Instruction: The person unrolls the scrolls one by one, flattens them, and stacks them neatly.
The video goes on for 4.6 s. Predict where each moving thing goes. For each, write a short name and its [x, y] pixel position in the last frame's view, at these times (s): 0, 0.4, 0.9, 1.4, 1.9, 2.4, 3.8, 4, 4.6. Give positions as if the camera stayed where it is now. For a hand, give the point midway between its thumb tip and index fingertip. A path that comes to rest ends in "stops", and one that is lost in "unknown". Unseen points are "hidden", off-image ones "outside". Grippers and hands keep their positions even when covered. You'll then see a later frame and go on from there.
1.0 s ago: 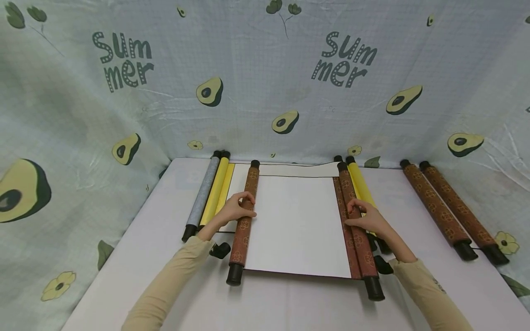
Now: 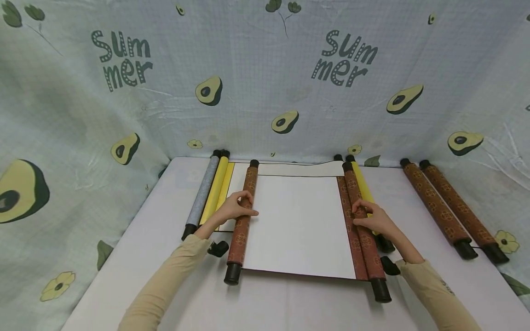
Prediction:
left hand: [251, 209] [247, 209] [243, 210] [243, 212] [239, 209] [239, 209] [233, 207] stops
right hand: [350, 216] [350, 219] [352, 223] [350, 224] [353, 222] [354, 222] [358, 222] stops

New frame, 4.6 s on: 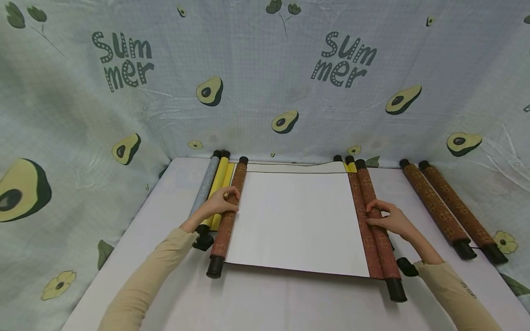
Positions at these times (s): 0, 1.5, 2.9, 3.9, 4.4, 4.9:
left hand: [235, 204] [232, 204] [229, 204] [226, 203] stops
right hand: [362, 216] [369, 215] [373, 215] stops

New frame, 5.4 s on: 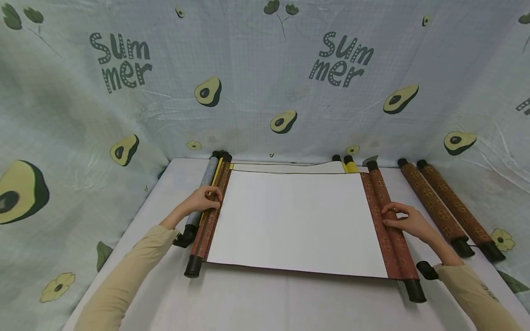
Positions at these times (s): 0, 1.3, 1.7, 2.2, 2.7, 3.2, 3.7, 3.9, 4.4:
brown patterned scroll: [297, 220] [300, 219] [302, 216] [302, 214] [303, 210] [304, 204] [307, 195] stops
left hand: [217, 203] [215, 202] [213, 200] [214, 194] [215, 186] [213, 179] [218, 176] stops
right hand: [379, 217] [384, 216] [385, 215] [386, 212] [386, 204] [390, 199] [388, 192] [387, 190] [383, 190]

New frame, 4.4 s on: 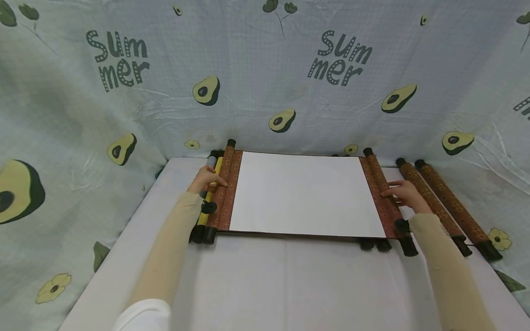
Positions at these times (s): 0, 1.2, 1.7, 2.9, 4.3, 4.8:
left hand: [216, 177] [217, 181] [216, 181] [222, 206] [219, 233] [223, 231]
right hand: [382, 189] [375, 194] [370, 190] [373, 203] [386, 234] [391, 235]

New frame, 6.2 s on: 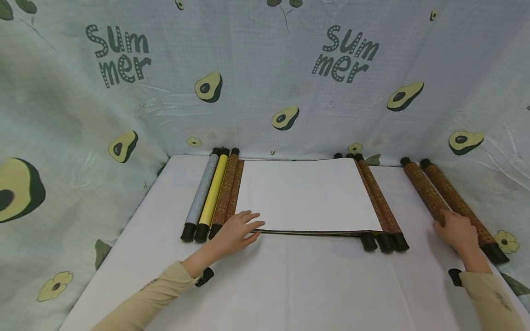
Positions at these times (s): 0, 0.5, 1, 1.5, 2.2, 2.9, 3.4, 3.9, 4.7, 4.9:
brown patterned scroll: [448, 205] [450, 206] [452, 207] [452, 207] [451, 207] [451, 205] [437, 192] [418, 184] [380, 184] [368, 185]
left hand: [258, 229] [265, 234] [264, 238] [262, 239] [262, 239] [259, 239] stops
right hand: [436, 219] [447, 223] [453, 222] [453, 222] [450, 222] [449, 219] [437, 207] [423, 203] [389, 202] [380, 203]

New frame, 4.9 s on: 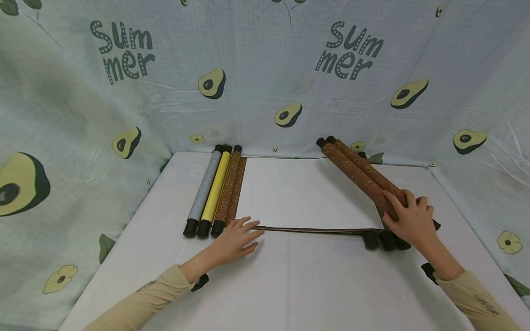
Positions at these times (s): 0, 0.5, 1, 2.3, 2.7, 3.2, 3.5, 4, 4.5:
brown patterned scroll: [371, 183] [344, 187] [320, 196] [299, 219] stops
left hand: [258, 237] [258, 238] [258, 239] [265, 240] [271, 240] [282, 234] [280, 222] [272, 216] [270, 213]
right hand: [382, 201] [358, 205] [333, 214] [311, 244] [313, 248] [306, 240] [303, 222] [303, 201] [300, 196]

